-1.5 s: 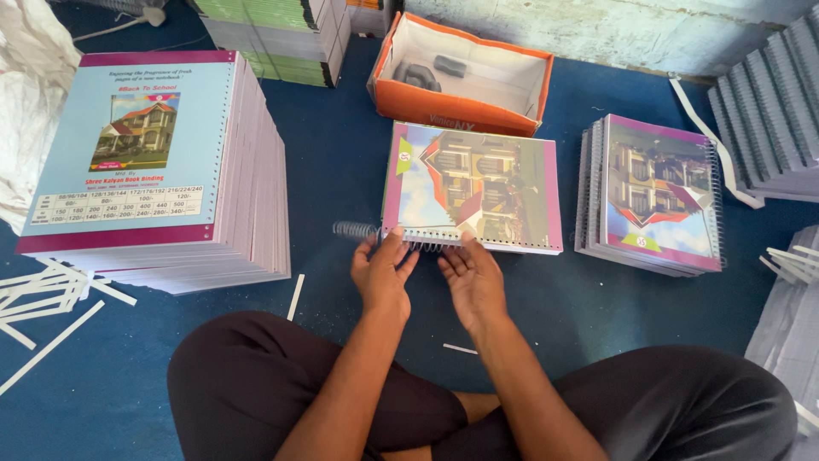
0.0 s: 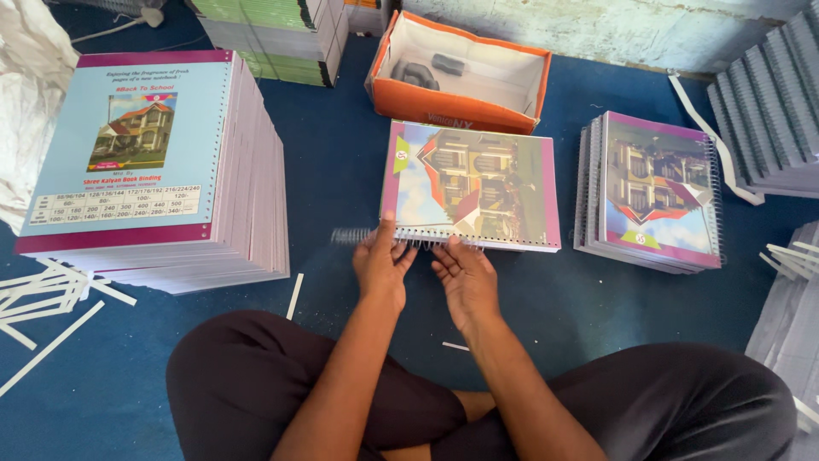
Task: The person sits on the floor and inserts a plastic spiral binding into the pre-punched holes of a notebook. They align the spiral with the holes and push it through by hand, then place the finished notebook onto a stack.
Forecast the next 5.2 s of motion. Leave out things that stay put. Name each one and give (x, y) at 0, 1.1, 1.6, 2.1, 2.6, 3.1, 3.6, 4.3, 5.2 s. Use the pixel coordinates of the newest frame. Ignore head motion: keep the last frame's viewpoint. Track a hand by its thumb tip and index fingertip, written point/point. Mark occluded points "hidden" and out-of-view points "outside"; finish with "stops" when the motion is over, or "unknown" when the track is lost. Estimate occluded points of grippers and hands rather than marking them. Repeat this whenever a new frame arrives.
left hand: (389, 218)/(390, 228) (388, 222)/(387, 233) (396, 223)/(395, 228) (394, 226)/(390, 225) (402, 225)/(396, 234) (399, 224)/(398, 233) (405, 226)/(406, 234) (396, 220)/(397, 235) (375, 222)/(382, 221)
right hand: (455, 239)/(453, 240) (483, 245)/(477, 249) (488, 235)/(476, 243) (487, 230)/(466, 242) (489, 236)/(475, 232) (479, 234)/(472, 231) (481, 228)/(462, 232) (463, 239)/(465, 233) (483, 246)/(478, 246)

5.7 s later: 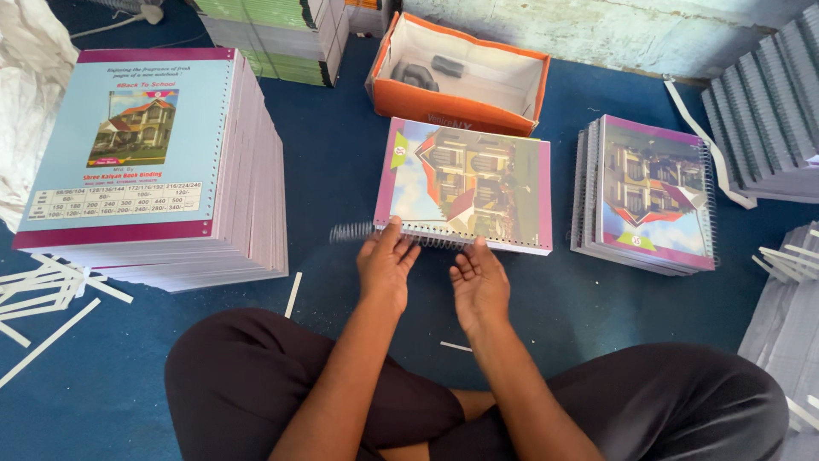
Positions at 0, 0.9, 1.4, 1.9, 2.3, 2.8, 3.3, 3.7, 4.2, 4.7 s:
right hand: (482, 239)/(476, 245) (487, 234)/(471, 237) (490, 227)/(467, 245) (472, 238)/(474, 237) (466, 238)/(465, 233) (468, 239)/(465, 236) (465, 237)/(465, 230) (472, 227)/(460, 232) (469, 226)/(462, 240) (477, 245)/(480, 244)

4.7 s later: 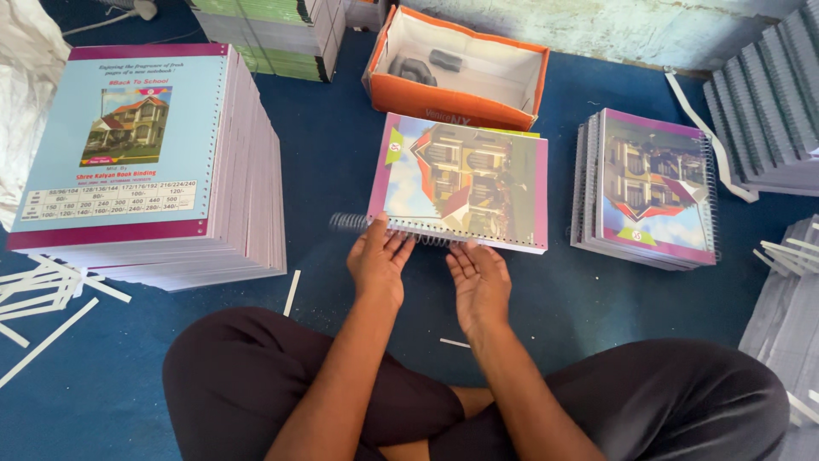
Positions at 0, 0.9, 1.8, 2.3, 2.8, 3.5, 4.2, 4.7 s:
left hand: (382, 216)/(386, 223) (385, 219)/(391, 221) (399, 215)/(399, 231) (401, 221)/(396, 229) (410, 223)/(407, 228) (393, 215)/(394, 236) (383, 216)/(395, 225) (400, 215)/(404, 230)
right hand: (474, 244)/(477, 242) (491, 237)/(476, 239) (496, 232)/(477, 231) (493, 231)/(481, 227) (481, 230)/(470, 227) (463, 238)/(466, 231) (462, 237)/(465, 235) (485, 236)/(479, 238)

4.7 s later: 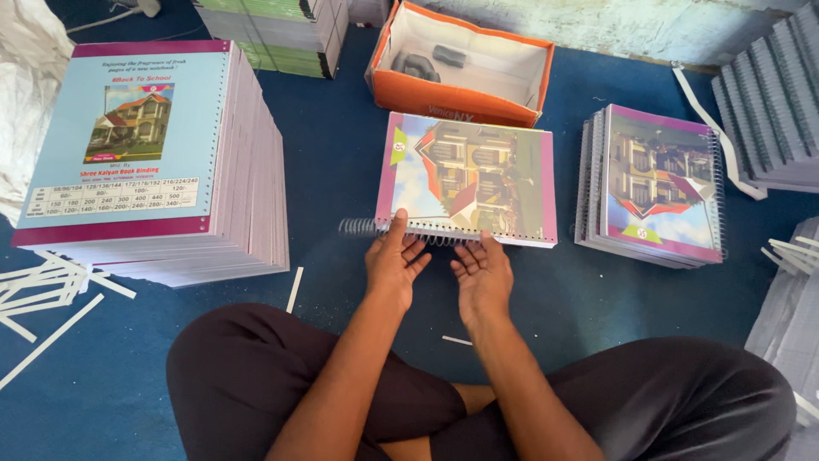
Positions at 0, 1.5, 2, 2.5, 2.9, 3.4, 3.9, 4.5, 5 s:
left hand: (402, 213)/(406, 229) (402, 221)/(400, 226) (406, 231)/(404, 220) (387, 219)/(398, 220) (396, 219)/(399, 230) (417, 222)/(419, 230) (388, 215)/(392, 228) (403, 223)/(400, 225) (399, 225)/(404, 222)
right hand: (488, 234)/(481, 237) (511, 223)/(480, 239) (500, 223)/(483, 235) (480, 225)/(476, 239) (468, 235)/(471, 237) (468, 235)/(470, 236) (495, 237)/(495, 245) (505, 245)/(501, 246) (508, 231)/(489, 236)

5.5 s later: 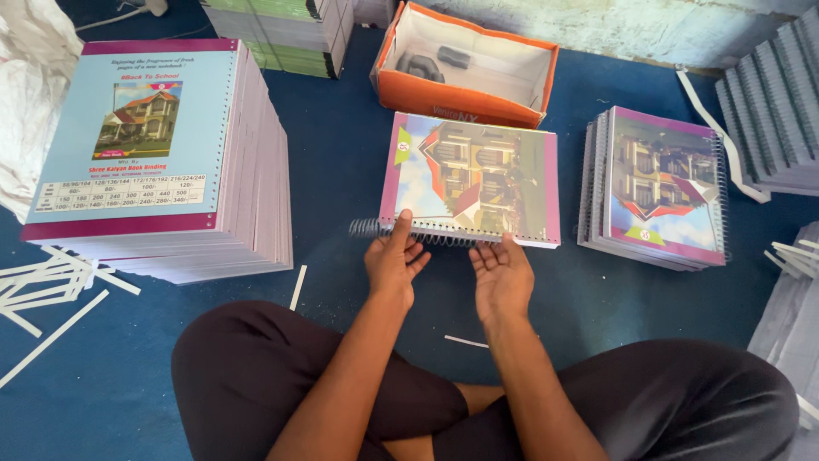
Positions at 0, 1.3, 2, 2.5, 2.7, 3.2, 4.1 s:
left hand: (407, 213)/(406, 231) (393, 220)/(401, 221) (385, 207)/(380, 220) (401, 215)/(389, 221) (420, 228)/(406, 216) (394, 221)/(399, 218) (394, 211)/(394, 229)
right hand: (513, 234)/(499, 230) (485, 233)/(484, 232) (482, 236)/(486, 231) (486, 234)/(490, 229) (490, 223)/(485, 234) (482, 234)/(484, 235) (475, 233)/(475, 231)

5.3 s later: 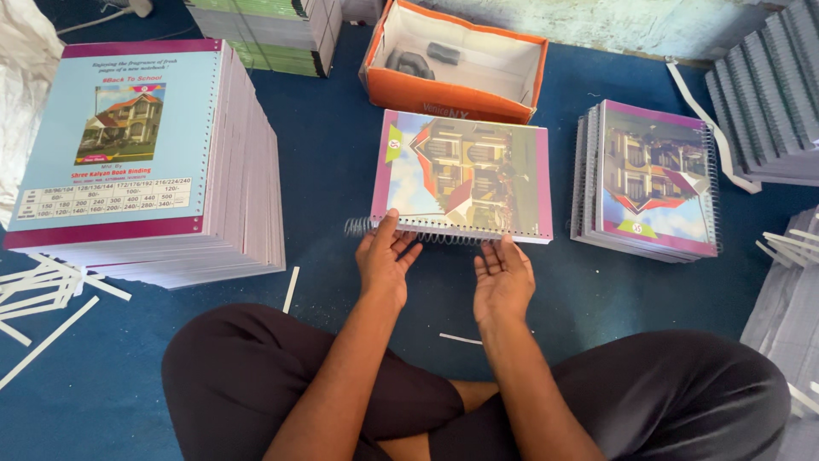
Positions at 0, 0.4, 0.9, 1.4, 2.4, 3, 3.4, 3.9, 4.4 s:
left hand: (393, 212)/(397, 219) (392, 217)/(393, 217) (406, 216)/(404, 227) (424, 215)/(418, 228) (391, 212)/(398, 216) (376, 214)/(385, 215) (377, 205)/(379, 221) (414, 212)/(409, 232) (411, 210)/(408, 227)
right hand: (509, 240)/(507, 242) (512, 224)/(499, 238) (499, 231)/(492, 227) (512, 232)/(494, 228) (481, 223)/(480, 233) (484, 221)/(480, 231) (480, 231)/(480, 229) (504, 231)/(497, 230) (514, 237)/(513, 242)

